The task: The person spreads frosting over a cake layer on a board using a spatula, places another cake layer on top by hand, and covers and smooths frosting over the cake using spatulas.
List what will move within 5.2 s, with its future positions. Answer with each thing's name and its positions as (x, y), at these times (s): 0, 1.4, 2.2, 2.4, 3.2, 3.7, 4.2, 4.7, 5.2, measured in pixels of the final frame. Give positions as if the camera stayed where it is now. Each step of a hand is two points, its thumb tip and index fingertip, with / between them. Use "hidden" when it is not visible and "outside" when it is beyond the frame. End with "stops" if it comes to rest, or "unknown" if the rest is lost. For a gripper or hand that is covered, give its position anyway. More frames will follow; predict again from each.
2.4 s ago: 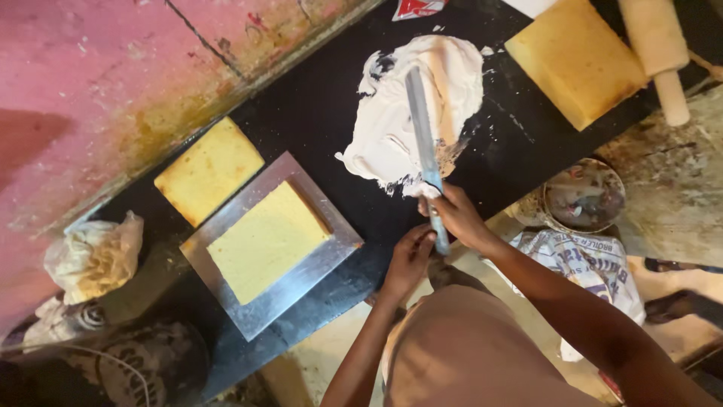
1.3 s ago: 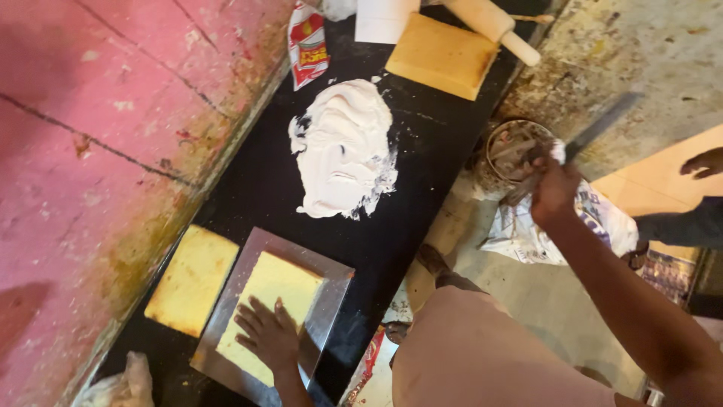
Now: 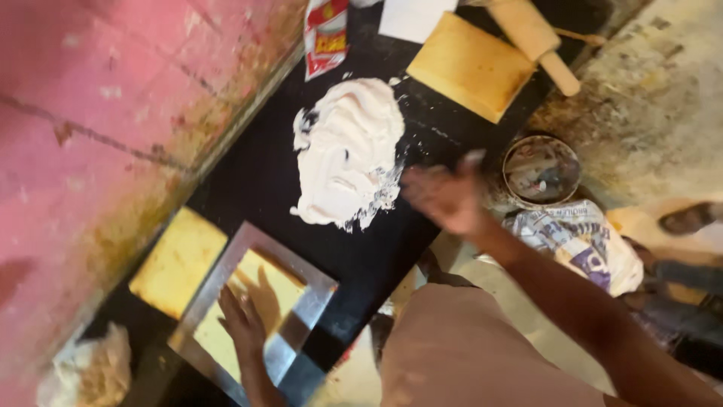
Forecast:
long spatula with wooden handle: hidden hidden hidden (348, 146) (348, 146) (348, 146) (447, 170) (412, 174) (400, 170)
left hand: (246, 295)/(224, 285) (183, 337)/(207, 292) (189, 333)/(216, 287) (190, 334)/(215, 286) (246, 261)/(262, 236) (212, 297)/(207, 274) (191, 351)/(191, 327) (391, 228)/(365, 202) (410, 227)/(402, 211)
right hand: (472, 158)/(431, 175) (359, 181)/(345, 187) (367, 184)/(347, 191) (376, 184)/(353, 189) outside/(691, 293) (502, 212)/(508, 204) (419, 190)/(416, 180) (412, 204)/(402, 193) (406, 197)/(401, 181)

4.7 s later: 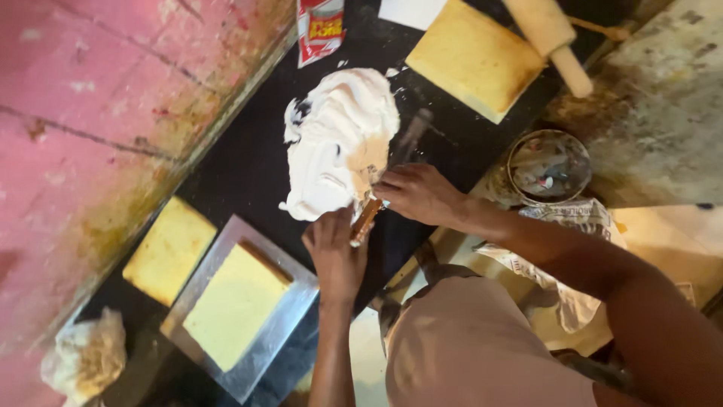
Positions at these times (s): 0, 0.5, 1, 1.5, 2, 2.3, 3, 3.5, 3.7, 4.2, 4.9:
long spatula with wooden handle: (391, 175) (374, 172) (424, 157) (431, 187) (375, 251) (372, 207) (398, 204) (362, 235) (359, 258) (287, 302) (281, 306)
left hand: (367, 231)/(339, 203) (386, 233)/(377, 216) (360, 246)/(286, 233) (189, 325)/(163, 335) (208, 349)/(192, 346) (226, 344)/(202, 342) (219, 349)/(199, 346) (216, 352)/(198, 347) (216, 351)/(199, 349) (219, 346)/(208, 338) (223, 345)/(225, 331)
right hand: (392, 205)/(382, 193) (384, 199)/(378, 182) (430, 186)/(431, 184) (452, 207)/(460, 201) (406, 265)/(412, 272) (419, 232)/(407, 212) (430, 220)/(437, 235) (388, 238)/(405, 257) (397, 259)/(411, 283) (343, 308)/(328, 298) (327, 310)/(308, 295)

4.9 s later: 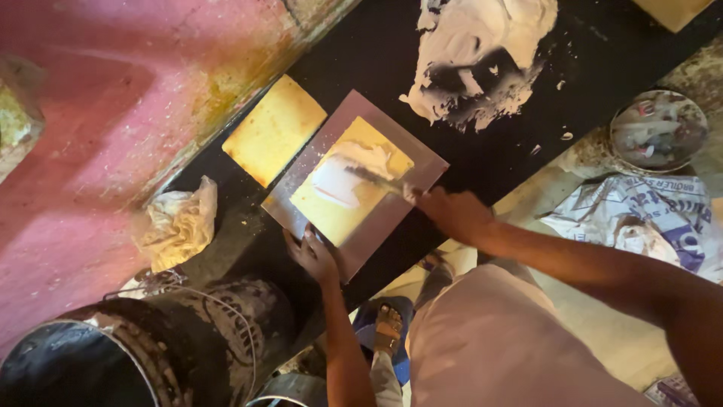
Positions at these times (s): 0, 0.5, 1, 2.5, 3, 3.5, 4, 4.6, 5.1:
long spatula with wooden handle: (398, 188) (405, 184) (359, 226) (484, 93) (465, 99) (508, 146) (411, 163) (359, 212) (381, 223)
left hand: (309, 234)/(309, 225) (313, 231)/(309, 222) (308, 231)/(305, 222) (306, 222)/(299, 216) (308, 226)/(301, 219) (302, 225)/(298, 217) (299, 227)/(286, 223) (304, 226)/(292, 220) (289, 245)/(279, 230)
right hand: (432, 210)/(413, 193) (435, 221)/(421, 198) (390, 249)/(374, 227) (523, 116)/(501, 100) (495, 116)/(501, 114) (557, 158)/(561, 173) (451, 171)/(435, 166) (395, 237)/(380, 224) (423, 232)/(408, 227)

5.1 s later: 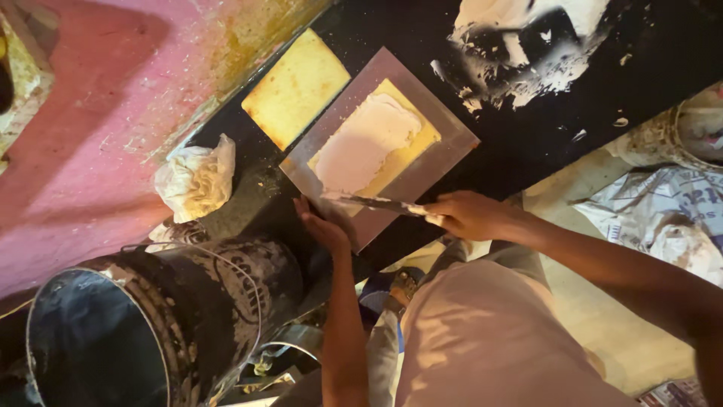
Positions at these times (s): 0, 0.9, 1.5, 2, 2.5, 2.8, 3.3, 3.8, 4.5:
long spatula with wooden handle: (395, 207) (423, 193) (429, 162) (419, 173) (402, 175) (431, 144) (405, 175) (444, 177) (428, 194)
right hand: (436, 221)/(422, 215) (468, 223)/(454, 208) (465, 206)/(453, 191) (455, 214)/(448, 198) (435, 207)/(424, 193) (464, 188)/(455, 172) (439, 209)/(428, 193) (477, 222)/(466, 204) (461, 226)/(451, 211)

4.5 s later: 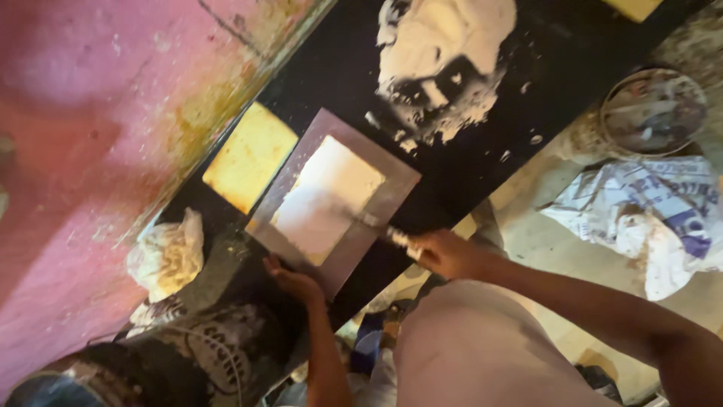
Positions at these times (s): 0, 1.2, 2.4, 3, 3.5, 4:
long spatula with wooden handle: (382, 228) (365, 202) (366, 211) (387, 249) (396, 191) (447, 126)
left hand: (273, 275)/(265, 259) (284, 258)/(275, 246) (283, 256)/(277, 244) (284, 259)/(278, 246) (282, 259)/(276, 246) (277, 257)/(268, 246)
right hand: (418, 253)/(406, 240) (405, 223)/(389, 208) (397, 226)/(386, 217) (430, 266)/(417, 257) (440, 211)/(428, 203) (481, 167)/(469, 146)

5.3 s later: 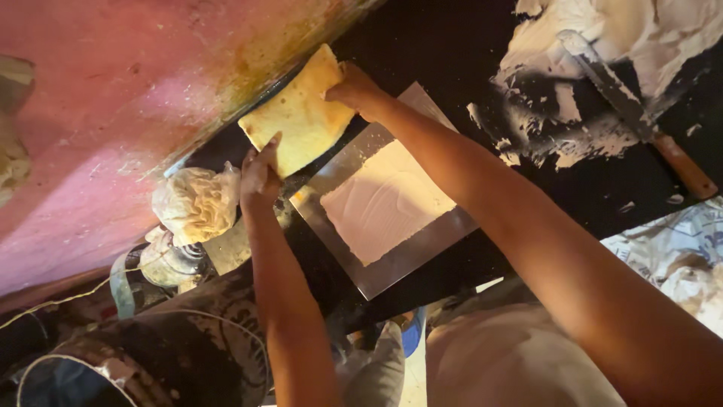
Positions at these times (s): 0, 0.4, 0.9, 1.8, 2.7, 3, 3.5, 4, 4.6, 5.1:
long spatula with wooden handle: (635, 115) (635, 115) (635, 115) (635, 115) (635, 115) (635, 115) (618, 129) (576, 149) (543, 161) (526, 114)
thin sponge cake layer with browned edges: (299, 115) (338, 162) (375, 209) (383, 205) (402, 203) (413, 210) (415, 218) stops
left hand: (272, 139)/(273, 141) (303, 204)/(288, 187) (356, 224)/(341, 210) (364, 226)/(344, 207) (388, 222)/(371, 195) (394, 227)/(368, 196) (514, 239)/(512, 216) (562, 223)/(565, 232) (514, 243)/(511, 247) (536, 207)/(542, 210)
right hand: (323, 97)/(324, 80) (387, 150)/(384, 99) (416, 185)/(421, 138) (438, 200)/(435, 169) (450, 203)/(449, 174) (463, 206)/(465, 181) (644, 161)/(649, 140) (571, 180)/(573, 178) (644, 45)/(651, 46) (597, 151)/(600, 127)

